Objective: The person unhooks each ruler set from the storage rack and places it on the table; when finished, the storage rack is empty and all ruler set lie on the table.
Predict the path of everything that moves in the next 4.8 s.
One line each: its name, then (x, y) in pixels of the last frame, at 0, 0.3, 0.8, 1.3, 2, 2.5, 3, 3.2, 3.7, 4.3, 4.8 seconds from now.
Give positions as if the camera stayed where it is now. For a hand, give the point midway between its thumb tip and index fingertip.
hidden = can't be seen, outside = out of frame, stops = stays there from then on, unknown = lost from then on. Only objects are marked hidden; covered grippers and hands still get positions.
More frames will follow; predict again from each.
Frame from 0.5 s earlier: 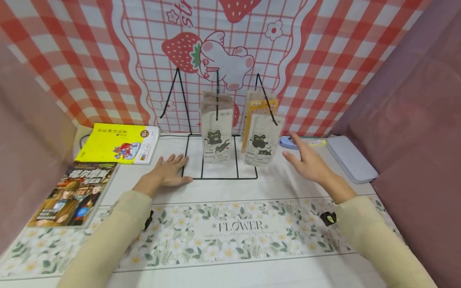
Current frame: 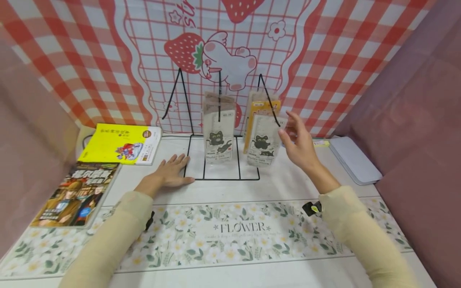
white black-cat ruler set: (263, 141) (263, 141) (265, 150) (267, 158) (282, 173) (332, 203) (342, 207) (343, 206) (342, 207) (331, 206) (331, 206)
right hand: (282, 121) (283, 120) (285, 124) (285, 134) (300, 145) (328, 168) (336, 175) (337, 175) (339, 174) (337, 166) (292, 126)

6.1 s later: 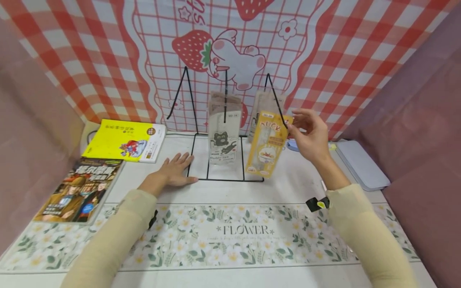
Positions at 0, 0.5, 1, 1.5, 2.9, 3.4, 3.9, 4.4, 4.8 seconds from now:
orange duck ruler set: (269, 145) (275, 163) (285, 176) (316, 207) (317, 217) stops
white black-cat ruler set: (260, 112) (260, 112) (260, 112) (260, 112) (260, 112) (260, 112) (268, 118) (267, 133) (274, 150)
right hand: (290, 119) (296, 136) (303, 147) (320, 169) (312, 159) (289, 111) (283, 98) (286, 106) (293, 124)

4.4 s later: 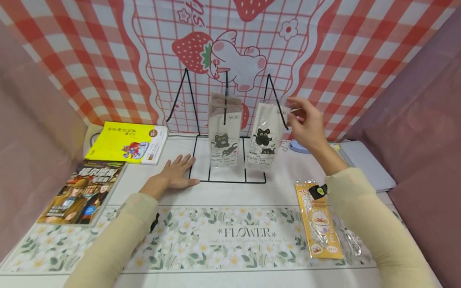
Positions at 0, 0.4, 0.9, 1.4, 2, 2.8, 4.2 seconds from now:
white black-cat ruler set: (267, 135) (274, 152) (278, 163) (284, 184) (285, 208) (283, 215) (283, 215)
right hand: (287, 106) (294, 125) (300, 136) (305, 153) (295, 175) (294, 175) (239, 119)

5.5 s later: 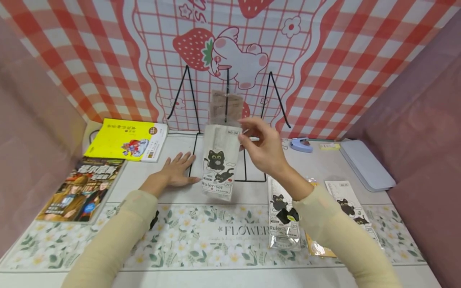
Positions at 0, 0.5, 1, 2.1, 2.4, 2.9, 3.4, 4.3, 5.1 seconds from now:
white black-cat ruler set: (220, 161) (232, 198) (255, 224) (254, 234) stops
translucent pink ruler set: (226, 111) (226, 111) (226, 111) (226, 111) (226, 111) (226, 111) (225, 127) (224, 139) (223, 166)
right hand: (238, 130) (247, 158) (264, 181) (270, 189) (265, 172) (243, 124) (240, 110) (238, 111) (242, 132)

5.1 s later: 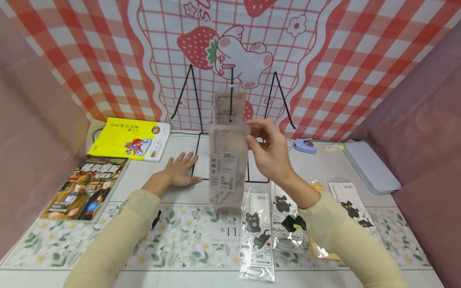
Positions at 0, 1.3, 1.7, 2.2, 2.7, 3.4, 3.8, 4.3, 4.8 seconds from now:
translucent pink ruler set: (228, 164) (224, 229) (222, 229) stops
translucent pink ruler set: (230, 106) (230, 106) (230, 106) (230, 106) (230, 106) (230, 120) (225, 130) (219, 149) (215, 159)
right hand: (246, 130) (241, 186) (242, 187) (246, 188) (253, 143) (243, 96) (241, 104) (240, 123) (239, 131)

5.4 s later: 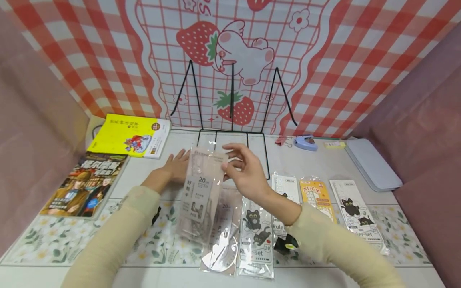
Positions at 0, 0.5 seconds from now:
translucent pink ruler set: (201, 196) (195, 219)
right hand: (222, 157) (217, 179)

